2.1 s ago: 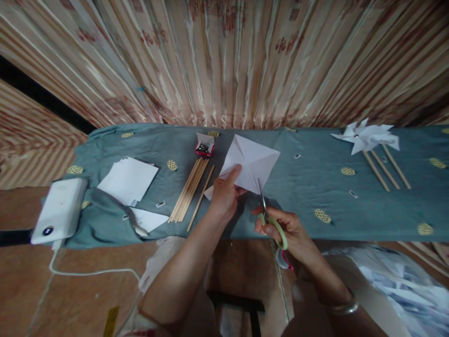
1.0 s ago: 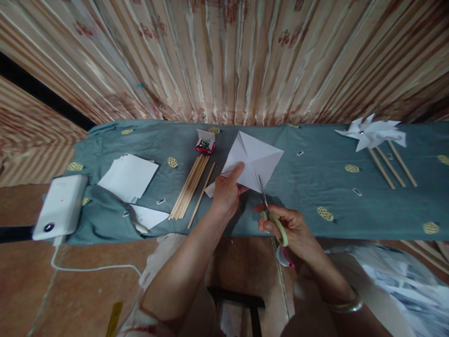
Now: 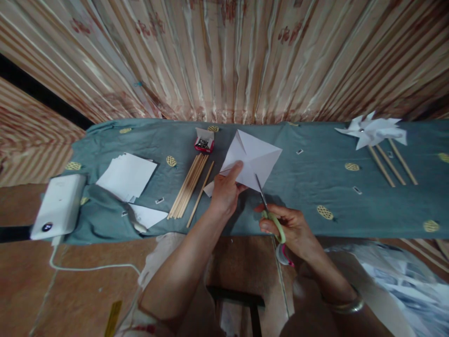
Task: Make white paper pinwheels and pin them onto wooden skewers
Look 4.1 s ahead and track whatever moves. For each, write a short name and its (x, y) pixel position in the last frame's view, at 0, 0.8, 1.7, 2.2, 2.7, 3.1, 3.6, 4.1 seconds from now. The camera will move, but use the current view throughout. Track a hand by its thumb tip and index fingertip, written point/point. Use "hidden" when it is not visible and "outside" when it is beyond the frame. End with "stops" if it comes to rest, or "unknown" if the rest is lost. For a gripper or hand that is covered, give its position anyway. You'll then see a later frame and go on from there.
white paper square with diagonal cuts: (250, 161) (255, 164) (256, 167) (257, 167) (257, 168) (244, 159) (276, 192) (284, 199)
green-handled scissors: (268, 213) (270, 210) (270, 211) (271, 210) (270, 211) (273, 216) (317, 188) (324, 190)
left hand: (246, 161)/(245, 162) (249, 165)/(249, 166) (251, 167)/(252, 170) (253, 167)/(252, 172) (252, 167)/(251, 170) (243, 160)/(240, 162) (275, 188)/(271, 187) (271, 192)/(268, 192)
right hand: (258, 222)/(255, 216) (259, 220)/(257, 213) (259, 220)/(257, 213) (259, 221)/(259, 213) (258, 221)/(258, 214) (266, 229)/(262, 222) (292, 198)/(298, 189) (303, 199)/(305, 192)

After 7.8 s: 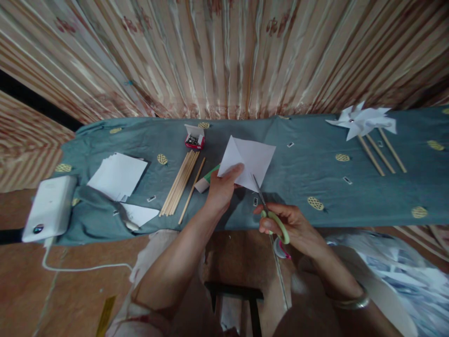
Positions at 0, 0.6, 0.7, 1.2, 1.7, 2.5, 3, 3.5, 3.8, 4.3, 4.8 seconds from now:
white paper square with diagonal cuts: (246, 163) (246, 163) (247, 162) (249, 164) (249, 165) (251, 167) (250, 167) (251, 167) (247, 164) (266, 184) (259, 190)
green-handled scissors: (267, 211) (267, 210) (267, 210) (268, 208) (268, 208) (268, 207) (267, 207) (267, 205) (270, 209) (307, 186) (314, 186)
left hand: (245, 166)/(242, 167) (245, 166)/(241, 165) (244, 166)/(241, 165) (246, 167)/(244, 167) (246, 167)/(244, 167) (250, 170)/(246, 171) (248, 170)/(246, 172) (249, 169)/(246, 170) (245, 167)/(242, 166) (264, 189)/(260, 191) (245, 192)/(246, 169)
right hand: (258, 221)/(255, 217) (258, 224)/(255, 217) (258, 224)/(256, 217) (258, 222)/(256, 215) (258, 221)/(256, 214) (257, 223)/(257, 214) (257, 221)/(257, 213) (257, 220)/(256, 213) (261, 225)/(260, 214) (305, 196)/(317, 188) (314, 190)/(320, 181)

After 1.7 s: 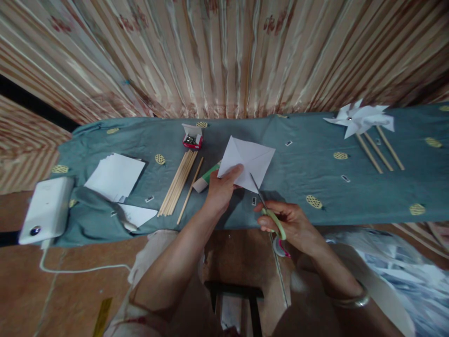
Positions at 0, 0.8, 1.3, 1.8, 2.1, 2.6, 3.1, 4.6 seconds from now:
white paper square with diagonal cuts: (246, 164) (248, 166) (248, 166) (248, 166) (244, 163) (264, 183) (257, 189) (255, 188)
green-handled scissors: (266, 207) (266, 206) (265, 206) (265, 204) (268, 208) (305, 184) (312, 184) (311, 190)
left hand: (244, 166)/(242, 166) (248, 169)/(244, 170) (246, 169)/(244, 171) (246, 168)/(244, 169) (242, 167)/(240, 165) (263, 188)/(259, 190) (244, 192)/(244, 168) (237, 199)/(243, 192)
right hand: (256, 220)/(254, 213) (255, 222)/(255, 214) (255, 221)/(255, 212) (254, 219)/(255, 212) (259, 224)/(258, 213) (303, 195)/(315, 186) (312, 188)/(319, 180) (262, 183)/(262, 178)

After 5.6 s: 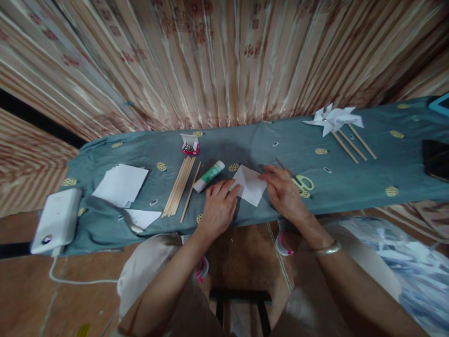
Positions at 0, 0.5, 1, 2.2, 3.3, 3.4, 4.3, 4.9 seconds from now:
green and white glue stick: (209, 176) (209, 176) (209, 176) (209, 176) (209, 174) (209, 176) (253, 169) (264, 167)
white glue stick cap: (199, 185) (199, 185) (199, 185) (199, 185) hidden hidden (235, 181) (217, 180)
left hand: (235, 198)/(240, 186) (244, 195)/(250, 186) (244, 195)/(250, 186) (249, 200)/(255, 192) (210, 183)/(205, 170) (207, 185)/(204, 175) (238, 181)/(237, 181) (223, 183)/(221, 175)
right hand: (269, 182)/(257, 177) (261, 195)/(250, 192) (264, 207)/(254, 209) (244, 170)/(245, 168) (258, 167)/(254, 167) (259, 168)/(254, 168) (248, 173)/(246, 174) (263, 159)/(254, 167)

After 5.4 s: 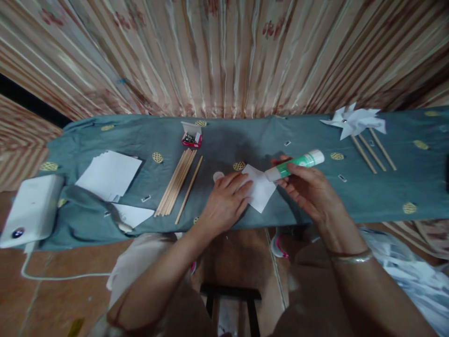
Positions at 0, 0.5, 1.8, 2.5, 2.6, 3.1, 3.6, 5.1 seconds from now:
green and white glue stick: (294, 166) (288, 166) (271, 169) (266, 172) (266, 172) (269, 174) (274, 174) (273, 168)
left hand: (248, 197)/(251, 182) (261, 218)/(260, 196) (263, 228)/(261, 195) (262, 228)/(263, 198) stops
right hand: (283, 165)/(280, 164) (269, 170)/(272, 167) (254, 176)/(262, 177) (250, 179)/(258, 180) (250, 180)/(259, 181) (251, 182)/(258, 183) (255, 185)/(261, 181) (254, 177)/(259, 177)

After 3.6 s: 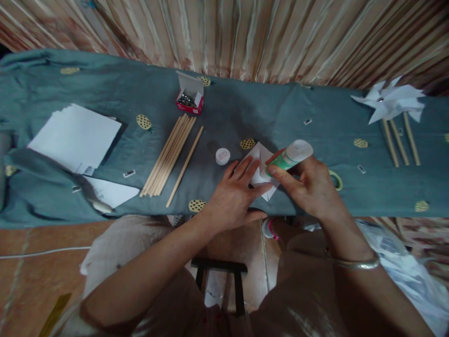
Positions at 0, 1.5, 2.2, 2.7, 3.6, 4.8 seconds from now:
green and white glue stick: (287, 157) (287, 150) (280, 153) (282, 155) (286, 157) (303, 143)
white glue stick cap: (222, 156) (222, 156) (222, 156) (222, 156) (222, 156) (244, 154)
left hand: (266, 218)/(273, 185) (263, 217)/(271, 186) (264, 217)/(271, 186) (265, 218)/(271, 186) (263, 217)/(269, 185) (250, 160)/(241, 148)
right hand: (268, 168)/(272, 164) (267, 158)/(270, 159) (263, 162)/(269, 164) (263, 165)/(270, 166) (269, 164)/(275, 162) (310, 131)/(301, 139)

